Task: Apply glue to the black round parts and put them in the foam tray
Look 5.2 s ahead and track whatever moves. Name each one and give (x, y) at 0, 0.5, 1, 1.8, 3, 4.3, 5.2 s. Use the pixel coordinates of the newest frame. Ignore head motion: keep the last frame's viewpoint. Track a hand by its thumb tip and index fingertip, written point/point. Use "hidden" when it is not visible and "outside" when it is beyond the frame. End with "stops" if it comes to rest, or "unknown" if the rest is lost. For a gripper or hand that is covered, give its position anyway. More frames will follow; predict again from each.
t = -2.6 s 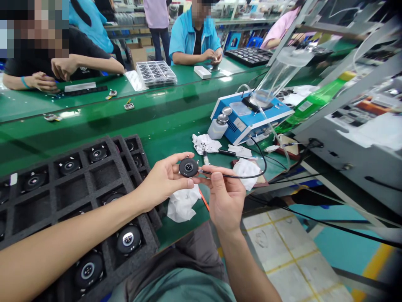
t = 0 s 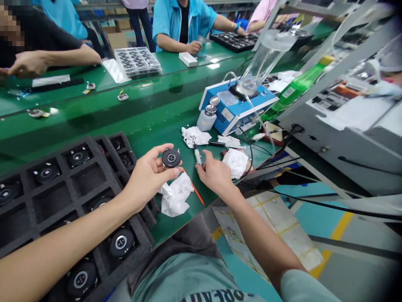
black round part: (171, 158) (171, 160) (173, 161) (176, 164) (180, 169) stops
glue syringe: (197, 156) (197, 156) (198, 159) (205, 120) (214, 151) (228, 145) (223, 144)
left hand: (186, 172)/(174, 148) (184, 174)/(175, 149) (186, 176)/(176, 151) (188, 180)/(179, 154) (191, 185)/(184, 157) stops
right hand: (197, 164)/(202, 150) (209, 171)/(208, 165) (208, 161)/(210, 166) (227, 114)/(216, 110) (247, 118)/(243, 161) (264, 117)/(259, 154) (260, 118)/(256, 154)

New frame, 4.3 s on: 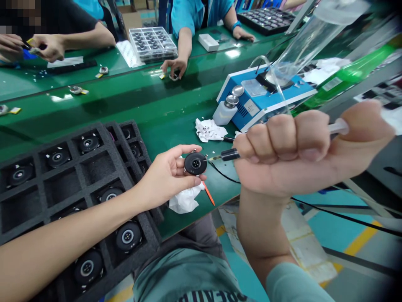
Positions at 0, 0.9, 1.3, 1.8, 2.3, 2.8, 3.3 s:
glue syringe: hidden hidden hidden hidden hidden (251, 142) (308, 129)

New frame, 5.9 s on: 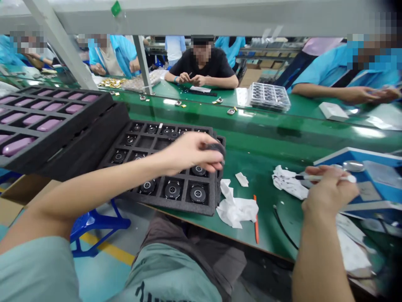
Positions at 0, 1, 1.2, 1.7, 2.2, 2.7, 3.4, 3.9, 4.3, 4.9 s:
black round part: (215, 151) (255, 180) stops
glue syringe: (323, 178) (336, 182) (337, 184) (335, 184) (338, 184) (332, 184) (332, 183) (331, 183) (333, 185) (333, 187)
left hand: (225, 159)/(221, 155) (258, 195)/(262, 175) (258, 196)/(262, 176) (258, 197)/(263, 177) (260, 196)/(264, 177) stops
right hand: (329, 166)/(315, 168) outside/(363, 205) outside/(363, 208) (401, 168)/(362, 207) outside/(364, 209) (394, 162)/(361, 207) (392, 163)/(361, 208) (392, 162)/(360, 205) (396, 164)/(361, 207) outside/(360, 210)

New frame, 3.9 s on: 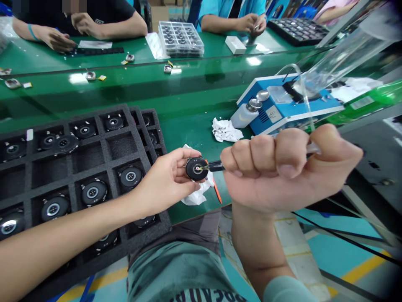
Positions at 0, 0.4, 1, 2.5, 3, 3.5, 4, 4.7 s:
glue syringe: (263, 159) (264, 159) (264, 160) (271, 158) (271, 158) (271, 156) (272, 155) (269, 153)
right hand: (321, 114)/(293, 174) (323, 115)/(293, 176) (366, 129)/(292, 178) (333, 124)/(300, 175) (331, 120)/(300, 173) (343, 118)/(303, 173) (324, 114)/(303, 171) (312, 105)/(300, 165)

